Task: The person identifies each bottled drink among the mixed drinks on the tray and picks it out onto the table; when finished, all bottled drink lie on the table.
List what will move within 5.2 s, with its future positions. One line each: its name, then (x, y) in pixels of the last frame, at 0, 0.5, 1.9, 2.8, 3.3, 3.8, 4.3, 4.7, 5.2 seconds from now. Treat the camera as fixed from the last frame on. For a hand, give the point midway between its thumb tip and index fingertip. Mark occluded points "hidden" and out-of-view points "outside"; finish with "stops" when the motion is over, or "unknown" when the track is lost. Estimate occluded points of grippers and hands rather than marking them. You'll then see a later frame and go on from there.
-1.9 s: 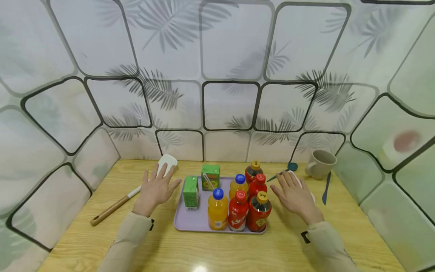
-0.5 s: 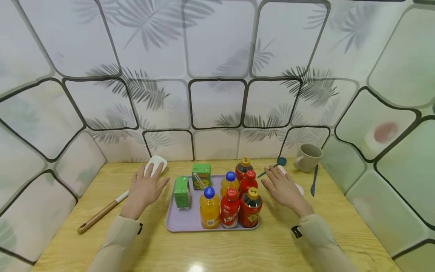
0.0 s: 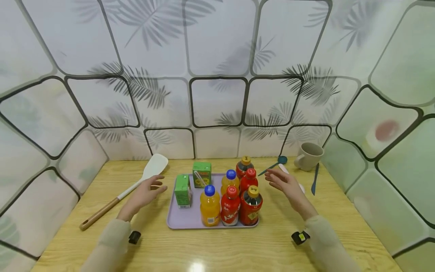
dark tea bottle with red label and yellow cap: (250, 207) (250, 207) (269, 197) (308, 190) (329, 192) (332, 193) stops
left hand: (166, 180) (171, 191) (174, 195) stops
right hand: (269, 172) (260, 185) (271, 189) (311, 181) (332, 182) (334, 181) (335, 181) (338, 176) (340, 168)

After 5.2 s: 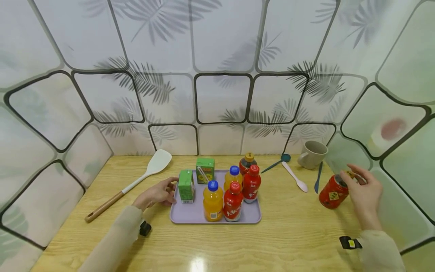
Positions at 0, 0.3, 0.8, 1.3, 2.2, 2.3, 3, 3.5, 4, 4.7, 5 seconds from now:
red bottle with red cap: (251, 184) (251, 184) (251, 184) (251, 184) (251, 184) (251, 184) (268, 179) (282, 181) (298, 182) (307, 182) (310, 183)
right hand: (344, 167) (333, 162) (299, 169) (275, 172) (249, 178) (249, 178) (267, 172) (282, 174) (299, 175) (307, 175) (311, 179)

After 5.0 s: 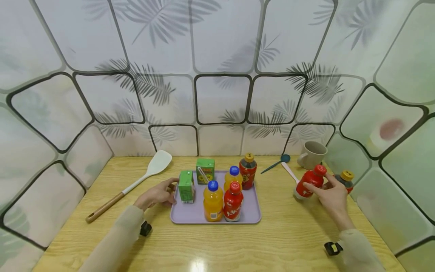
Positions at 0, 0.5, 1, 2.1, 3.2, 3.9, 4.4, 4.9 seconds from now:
red bottle with red cap: (310, 183) (316, 187) (317, 185) stops
dark tea bottle with red label and yellow cap: (247, 172) (247, 172) (247, 172) (247, 172) (247, 172) (246, 173) (250, 174) (261, 174)
right hand: (311, 178) (315, 180) (319, 177) (310, 171) (256, 166) (247, 165) (251, 165) (262, 165)

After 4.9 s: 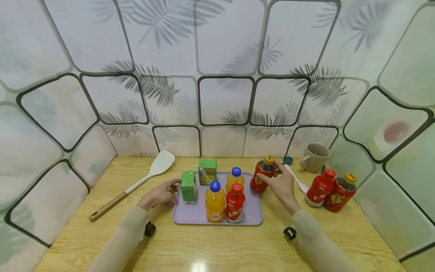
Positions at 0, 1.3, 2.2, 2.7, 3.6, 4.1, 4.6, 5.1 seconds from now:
dark tea bottle with red label and yellow cap: (263, 175) (290, 180) (299, 181) stops
right hand: (264, 166) (293, 170) (299, 172) (301, 172) (306, 170) (290, 177) (266, 179) (250, 176)

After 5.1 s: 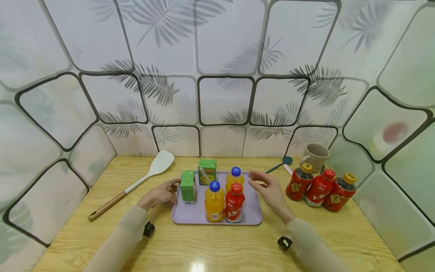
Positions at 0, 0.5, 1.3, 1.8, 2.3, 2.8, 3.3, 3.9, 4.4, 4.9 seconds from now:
orange juice bottle with blue cap: (235, 180) (235, 180) (234, 180) (237, 180) (252, 178) (272, 176) (277, 177) stops
right hand: (250, 176) (237, 173) (233, 173) (238, 171) (254, 165) (274, 161) (279, 162) (282, 160) (284, 159) (285, 158)

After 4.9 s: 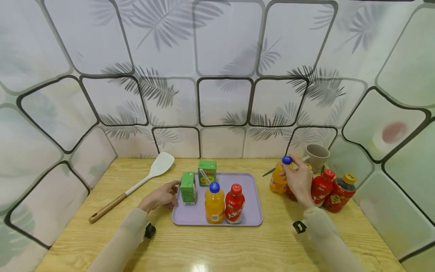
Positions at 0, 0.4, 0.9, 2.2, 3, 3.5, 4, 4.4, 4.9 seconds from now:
red bottle with red cap: (235, 204) (235, 204) (235, 204) (234, 203) (240, 200) (259, 193) (274, 192) (287, 193) (301, 195)
right hand: (285, 158) (286, 159) (266, 169) (236, 198) (241, 193) (260, 184) (277, 185) (292, 185) (307, 188)

